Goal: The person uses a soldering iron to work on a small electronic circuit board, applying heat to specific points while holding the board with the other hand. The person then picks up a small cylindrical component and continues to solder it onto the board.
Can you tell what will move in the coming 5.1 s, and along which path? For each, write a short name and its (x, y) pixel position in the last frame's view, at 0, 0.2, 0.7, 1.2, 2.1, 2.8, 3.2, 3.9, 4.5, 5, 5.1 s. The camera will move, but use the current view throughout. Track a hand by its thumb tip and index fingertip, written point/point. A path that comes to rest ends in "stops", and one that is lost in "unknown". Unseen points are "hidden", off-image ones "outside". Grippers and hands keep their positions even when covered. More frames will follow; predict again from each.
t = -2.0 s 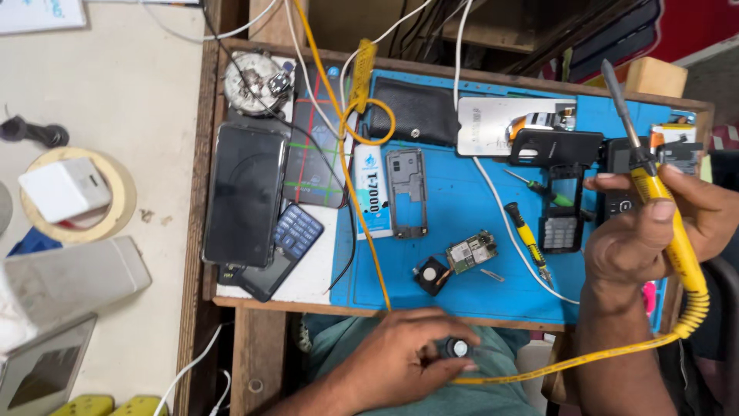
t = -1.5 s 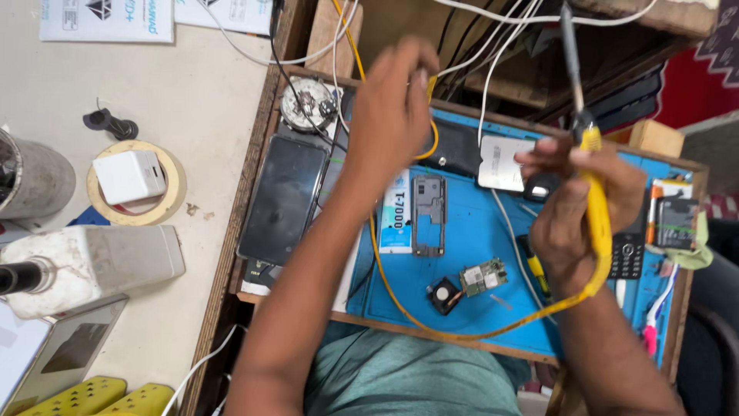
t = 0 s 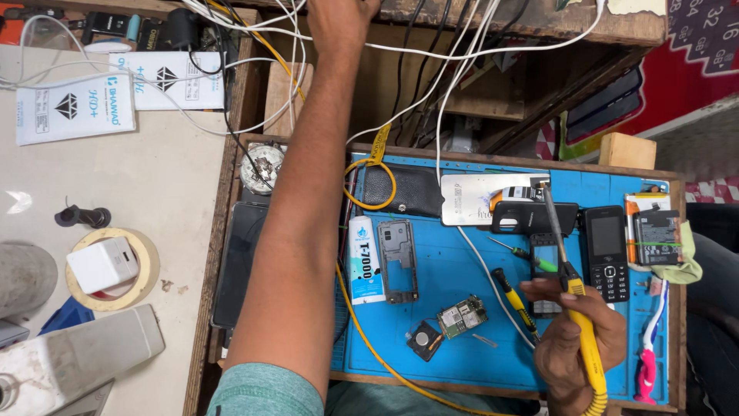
yellow soldering iron: (580, 310) (580, 314) (590, 329) (588, 345) (590, 365) (536, 324) (535, 320) (541, 315) (548, 319) (603, 351) (592, 357)
small cylindrical solder wire spool: hidden hidden hidden hidden (432, 294) hidden hidden (437, 332) (432, 335) (435, 289) (434, 287)
round dark flux tin: (390, 45) (402, 77) (436, 167) (447, 277) stops
right hand: (571, 321)/(572, 295) (572, 324)/(575, 296) (582, 351)/(582, 319) (580, 367)/(580, 332) (583, 381)/(595, 345) (488, 325)/(526, 311) (489, 322)/(526, 305) (492, 322)/(531, 301) (493, 320)/(536, 306) (585, 356)/(613, 325) (573, 346)/(601, 323)

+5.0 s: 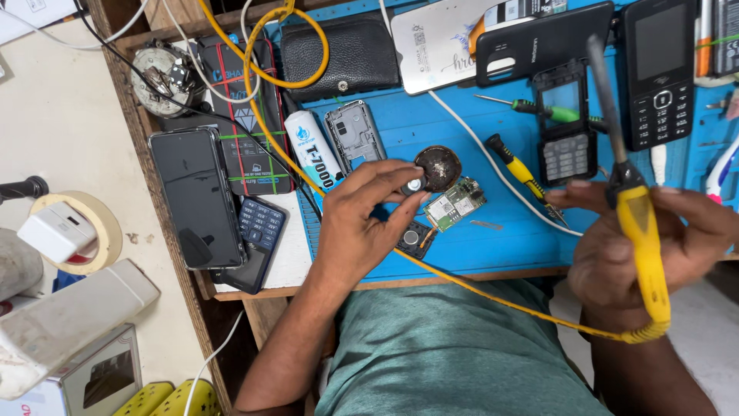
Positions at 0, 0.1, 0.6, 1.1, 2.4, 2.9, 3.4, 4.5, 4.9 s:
yellow soldering iron: (639, 225) (622, 234) (590, 249) (567, 234) (538, 242) (528, 241) (523, 243) (531, 241) (533, 241)
right hand: (610, 236)/(658, 187) (596, 224)/(639, 188) (543, 242)/(576, 216) (526, 230)/(553, 203) (502, 231)/(521, 213) (499, 230)/(515, 215) (497, 230)/(508, 218) (506, 228)/(516, 215) (508, 228)/(517, 214)

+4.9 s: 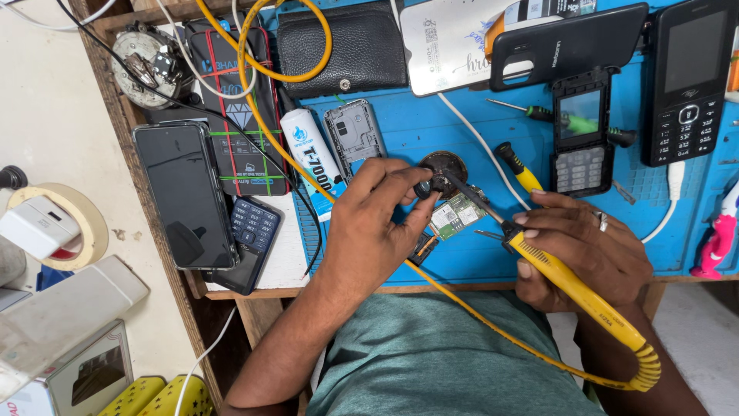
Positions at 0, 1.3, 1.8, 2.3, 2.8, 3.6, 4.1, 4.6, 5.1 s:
yellow soldering iron: (547, 265) (577, 263) (572, 262) (558, 261) (552, 258) (546, 262) (556, 263) (548, 263) (545, 265)
right hand: (521, 248)/(531, 234) (549, 249)/(573, 228) (540, 249)/(562, 235) (527, 245)/(543, 235) (525, 245)/(539, 230) (521, 241)/(531, 234) (528, 244)/(541, 236) (522, 244)/(534, 231) (518, 245)/(534, 236)

